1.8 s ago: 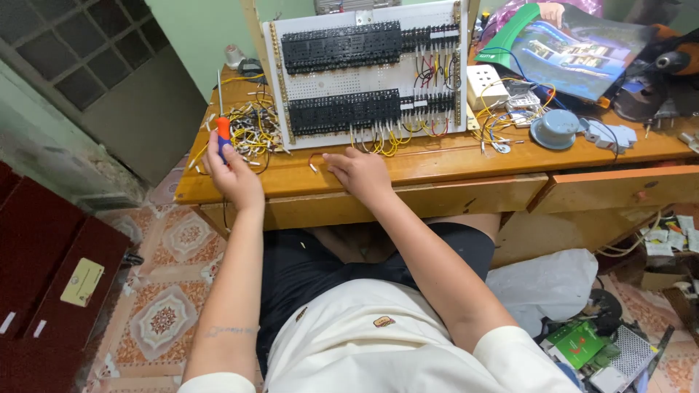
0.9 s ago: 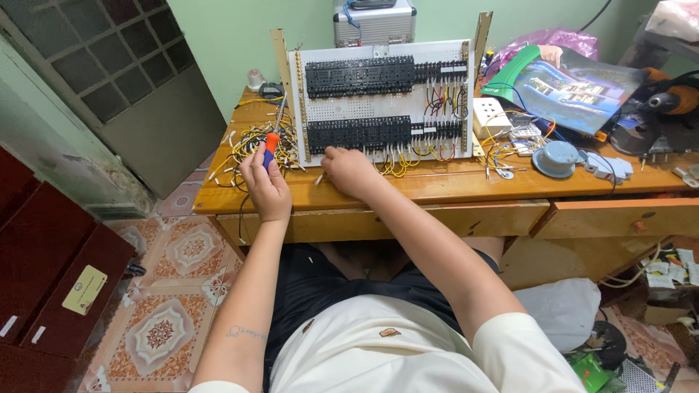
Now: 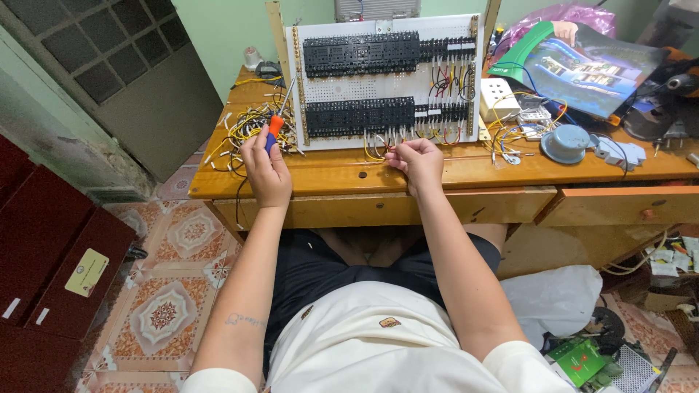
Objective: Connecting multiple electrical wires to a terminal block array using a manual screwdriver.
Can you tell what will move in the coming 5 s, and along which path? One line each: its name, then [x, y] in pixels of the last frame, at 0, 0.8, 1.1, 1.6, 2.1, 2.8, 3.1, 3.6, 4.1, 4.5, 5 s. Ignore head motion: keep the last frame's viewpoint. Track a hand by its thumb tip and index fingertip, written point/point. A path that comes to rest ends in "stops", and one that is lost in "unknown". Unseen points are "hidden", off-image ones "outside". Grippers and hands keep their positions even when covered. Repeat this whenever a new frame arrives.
orange and blue screwdriver: [275, 124] [292, 131] [292, 130] [291, 128] [293, 128] [298, 129] [300, 130] [300, 130] [342, 136] [364, 131] [378, 131]
short red wire with white ends: [376, 157] [418, 149] [521, 138] [505, 141] [517, 143] [540, 145] stops
short yellow wire with white ends: hidden hidden hidden hidden [496, 131] [424, 129] [392, 131] [393, 153] [399, 151] stops
left hand: [271, 144]/[265, 125] [285, 147]/[280, 134] [285, 146]/[282, 135] [283, 145]/[280, 135] [286, 145]/[281, 134] [291, 144]/[280, 132] [298, 146]/[285, 133] [298, 146]/[288, 133] [333, 142]/[325, 128] [359, 138]/[358, 125] [369, 143]/[379, 134]
right hand: [396, 150]/[401, 145] [418, 150]/[423, 147] [524, 140]/[529, 140] [506, 136]/[509, 135] [501, 131]/[503, 129] [427, 125]/[429, 124] [394, 131]/[393, 130] [383, 150]/[385, 149] [392, 152]/[391, 148] [391, 152]/[393, 148] [396, 152]/[399, 137]

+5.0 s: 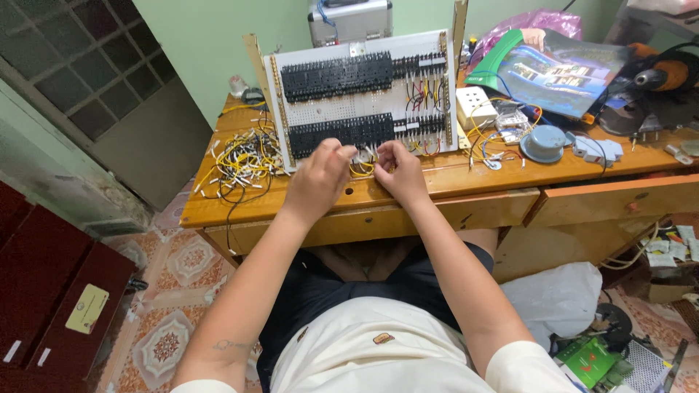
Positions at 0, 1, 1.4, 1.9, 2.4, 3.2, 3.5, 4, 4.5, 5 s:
short yellow wire with white ends: [377, 165] [373, 165] [371, 167] [370, 171] [367, 169] [368, 171] [362, 169] stops
left hand: [345, 163]/[353, 153] [363, 172]/[362, 153] [362, 168]/[361, 134] [359, 163]/[359, 137] [359, 160]/[358, 128] [356, 149]/[360, 109] [353, 144]/[351, 117] [350, 145]/[349, 117] [352, 150]/[351, 115] [358, 148]/[351, 122]
right hand: [376, 168]/[377, 154] [378, 167]/[378, 157] [375, 169]/[369, 164] [366, 175]/[365, 171] [368, 176]/[368, 173] [365, 173]/[366, 171] [361, 172]/[362, 170] [361, 170]/[361, 171] [353, 162]/[359, 164] [352, 163]/[358, 166]

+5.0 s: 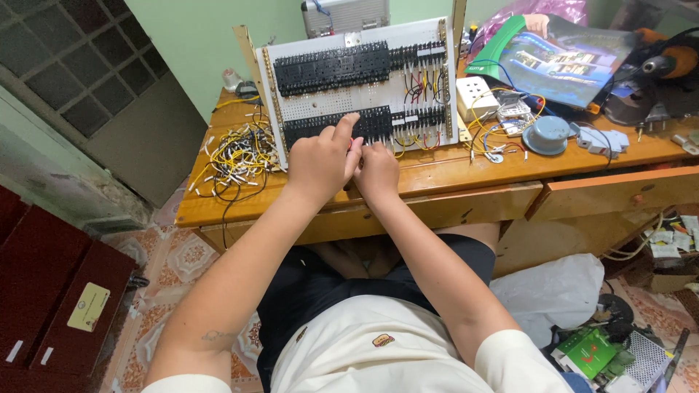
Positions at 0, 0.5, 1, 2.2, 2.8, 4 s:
left hand: [361, 143]/[353, 116] [356, 140]/[350, 112] [356, 138]/[350, 110] [355, 137]/[349, 109] [353, 144]/[353, 101] [351, 147]/[349, 124]

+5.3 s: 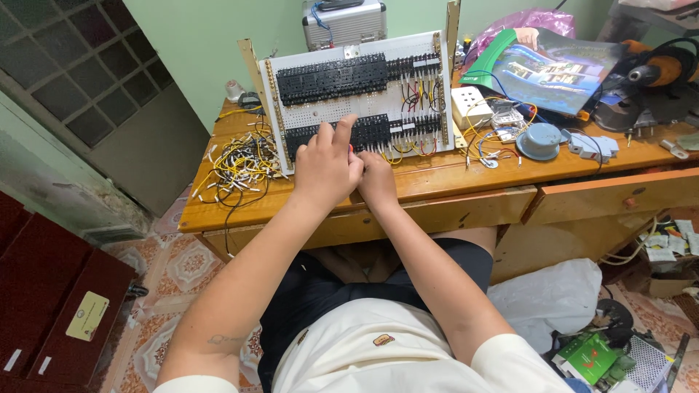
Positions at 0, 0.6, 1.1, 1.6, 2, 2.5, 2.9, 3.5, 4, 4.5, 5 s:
left hand: [351, 155]/[352, 116] [358, 166]/[370, 132] [352, 161]/[369, 124] [353, 153]/[361, 118] [360, 156]/[365, 136] [356, 157]/[366, 140] [357, 159]/[366, 146] [360, 149]/[364, 126] [358, 155]/[376, 134] [363, 156]/[365, 127] [369, 153]/[363, 126]
right hand: [351, 164]/[353, 163] [353, 167]/[355, 168] [355, 167]/[353, 165] [354, 166]/[354, 165] [352, 165]/[355, 167] [356, 166]/[355, 160] [370, 159]/[374, 152] [363, 163]/[364, 159] [367, 162]/[367, 160] [363, 162]/[364, 165] [366, 155]/[366, 165]

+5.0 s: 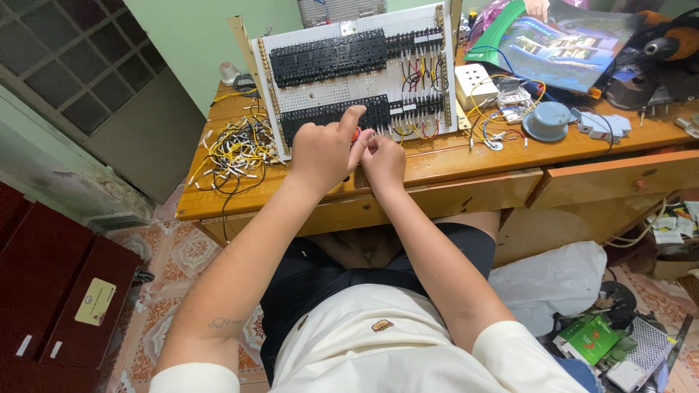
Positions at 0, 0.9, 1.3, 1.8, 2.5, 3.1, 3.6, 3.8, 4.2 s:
orange and blue screwdriver: [356, 134] [367, 145] [368, 151] [364, 148] [360, 144] stops
left hand: [366, 138]/[359, 110] [362, 153]/[367, 112] [373, 158]/[373, 148] [367, 144]/[375, 106] [375, 160]/[376, 143] [367, 166]/[371, 149] [366, 168]/[368, 152] [359, 168]/[371, 149] [361, 171]/[367, 153]

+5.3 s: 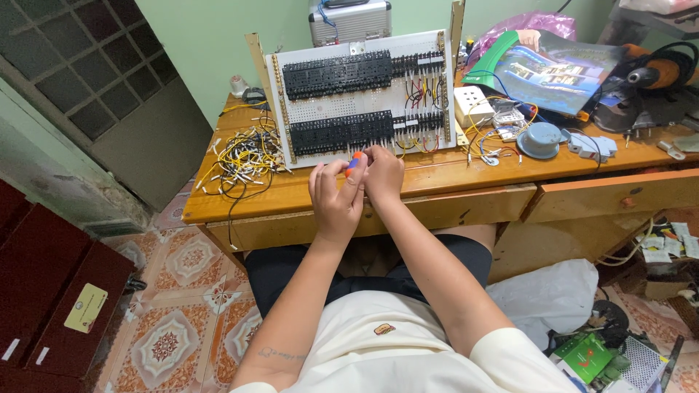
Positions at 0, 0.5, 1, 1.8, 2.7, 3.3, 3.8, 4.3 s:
orange and blue screwdriver: [358, 157] [358, 155] [359, 157] [359, 156] [360, 156] hidden hidden [381, 140]
left hand: [363, 175]/[367, 159] [363, 173]/[363, 153] [363, 175]/[368, 160] [361, 176]/[365, 159] [362, 179]/[372, 157] [371, 176]/[379, 152] [364, 118]/[326, 70] [397, 150]/[388, 126]
right hand: [360, 157]/[364, 155] [361, 159]/[364, 155] [362, 159]/[363, 157] [361, 161]/[362, 161] [364, 156]/[362, 158] [388, 138]/[388, 134] [371, 148]/[364, 123] [374, 141]/[390, 142]

